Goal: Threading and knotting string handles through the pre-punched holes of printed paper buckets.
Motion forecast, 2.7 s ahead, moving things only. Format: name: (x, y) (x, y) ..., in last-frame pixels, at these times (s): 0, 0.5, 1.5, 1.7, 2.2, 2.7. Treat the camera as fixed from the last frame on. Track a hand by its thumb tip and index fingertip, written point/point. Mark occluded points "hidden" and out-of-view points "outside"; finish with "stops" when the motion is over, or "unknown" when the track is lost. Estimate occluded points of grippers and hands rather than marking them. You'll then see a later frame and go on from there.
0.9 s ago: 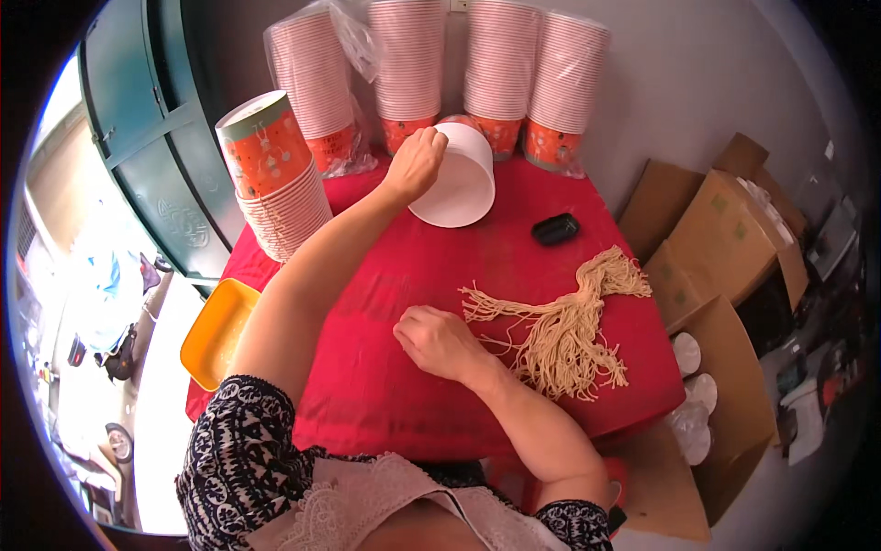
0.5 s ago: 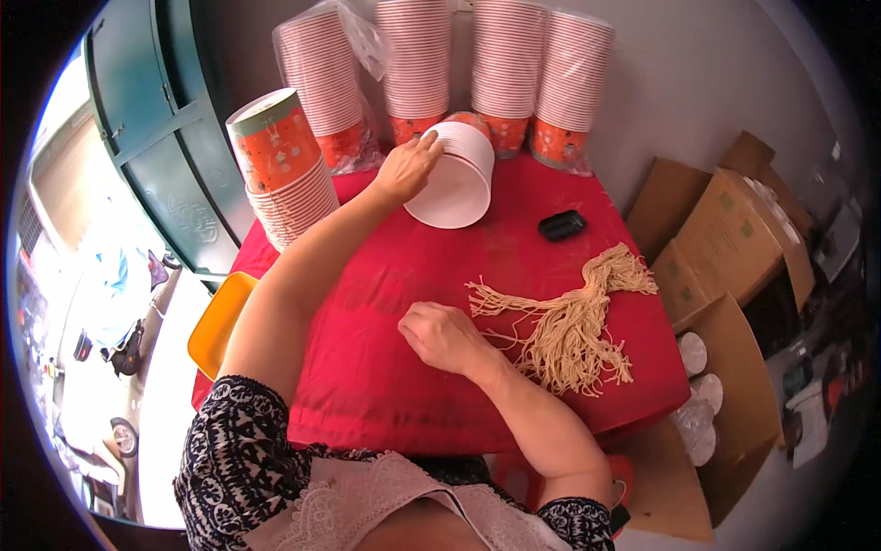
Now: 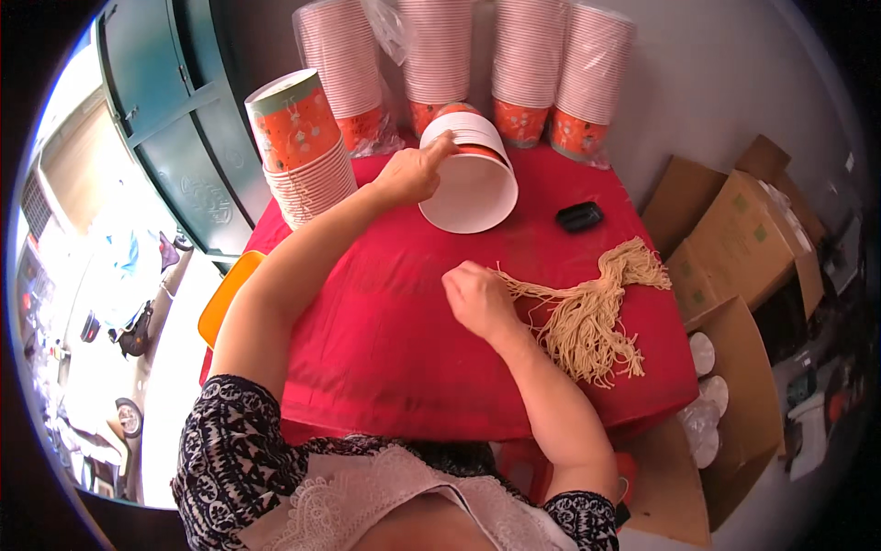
orange printed paper bucket with white interior: (468, 189) (430, 231) (427, 238) (437, 240) (369, 225) (372, 240)
left hand: (431, 170)/(448, 139) (389, 191)/(403, 170) (392, 285)/(389, 235) (388, 287)/(414, 266) (381, 288)/(389, 276) (387, 293)/(385, 284)
right hand: (449, 280)/(452, 285) (480, 248)/(480, 265) (483, 255)/(493, 221) (495, 246)/(498, 217) (531, 272)/(532, 272) (539, 311)/(539, 308)

